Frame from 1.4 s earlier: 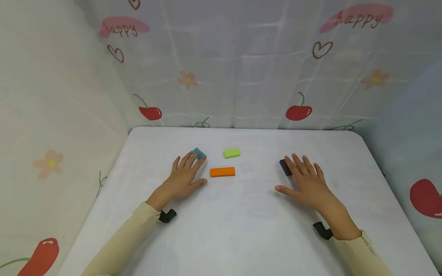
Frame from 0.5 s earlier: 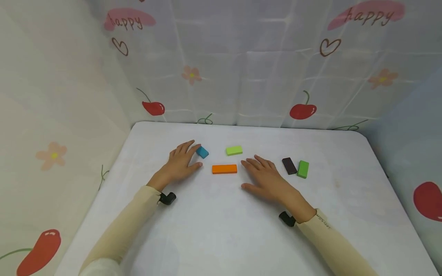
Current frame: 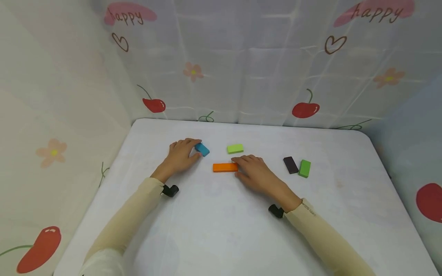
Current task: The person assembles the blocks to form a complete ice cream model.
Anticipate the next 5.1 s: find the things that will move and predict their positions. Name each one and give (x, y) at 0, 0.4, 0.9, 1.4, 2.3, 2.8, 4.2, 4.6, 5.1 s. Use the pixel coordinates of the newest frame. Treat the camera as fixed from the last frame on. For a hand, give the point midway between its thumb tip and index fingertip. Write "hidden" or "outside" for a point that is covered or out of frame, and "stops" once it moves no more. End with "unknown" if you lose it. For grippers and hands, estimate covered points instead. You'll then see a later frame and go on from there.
long orange block: (225, 167) (225, 168) (229, 169) (234, 171) (247, 176) (251, 179) (240, 186) (241, 187) (246, 195)
blue block: (202, 150) (202, 149) (202, 149) (202, 150) (207, 154) (212, 158) (224, 162) (227, 163) (235, 168)
left hand: (203, 147) (202, 144) (202, 145) (202, 146) (206, 153) (212, 158) (224, 161) (227, 162) (236, 167)
right hand: (236, 167) (236, 169) (239, 171) (244, 173) (258, 179) (263, 185) (241, 186) (242, 188) (247, 196)

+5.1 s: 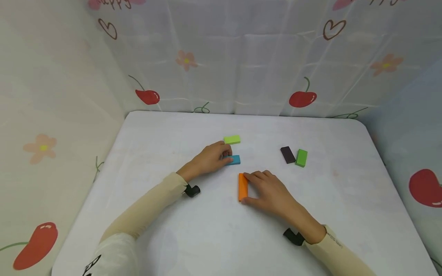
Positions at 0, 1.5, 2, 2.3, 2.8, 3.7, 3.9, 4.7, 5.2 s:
blue block: (232, 160) (243, 168) stops
left hand: (233, 159) (243, 167) (245, 169) (245, 169) (244, 169) (244, 169) (242, 165) (229, 140) (229, 140)

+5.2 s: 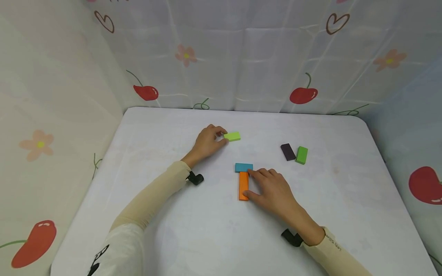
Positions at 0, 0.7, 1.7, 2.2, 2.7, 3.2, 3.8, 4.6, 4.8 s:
light lime block: (232, 136) (232, 136) (233, 140) (235, 141) (238, 145) (241, 149) (241, 151) (243, 155) (243, 156)
left hand: (229, 137) (228, 136) (229, 139) (230, 141) (234, 144) (237, 148) (238, 150) (239, 153) (239, 154)

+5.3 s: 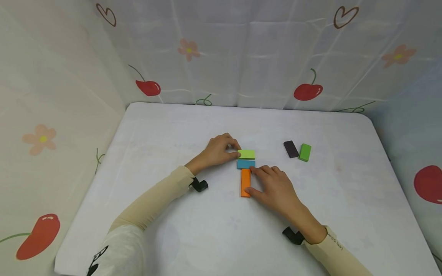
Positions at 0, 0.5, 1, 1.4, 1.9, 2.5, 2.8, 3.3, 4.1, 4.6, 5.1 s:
left hand: (242, 154) (242, 154) (243, 155) (243, 155) (243, 154) (245, 171) (248, 175) stops
right hand: (251, 180) (251, 179) (251, 179) (251, 179) (251, 179) (251, 178) (252, 177) (261, 172) (297, 154) stops

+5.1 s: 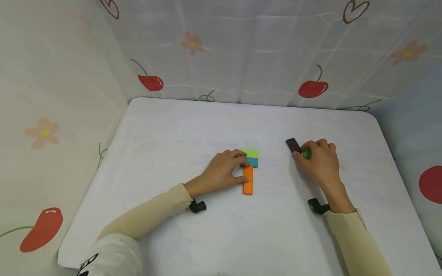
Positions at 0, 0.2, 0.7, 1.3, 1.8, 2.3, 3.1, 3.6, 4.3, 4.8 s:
dark brown block: (294, 146) (293, 146) (290, 145) (287, 143) (281, 142) (277, 142) (268, 142) (263, 142) (259, 142) (254, 144)
right hand: (301, 152) (301, 151) (300, 149) (296, 146) (291, 144) (286, 144) (278, 143) (273, 143) (268, 143) (263, 144)

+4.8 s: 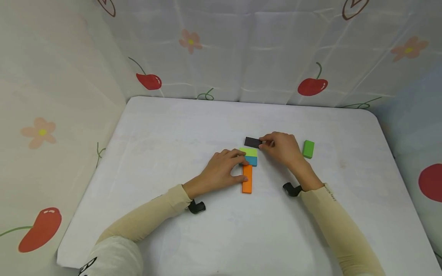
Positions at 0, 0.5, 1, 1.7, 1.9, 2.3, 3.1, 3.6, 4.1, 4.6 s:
right hand: (262, 143) (261, 142) (258, 141) (256, 143) (256, 143) (255, 143) (268, 141) (298, 143) (313, 148) (312, 151)

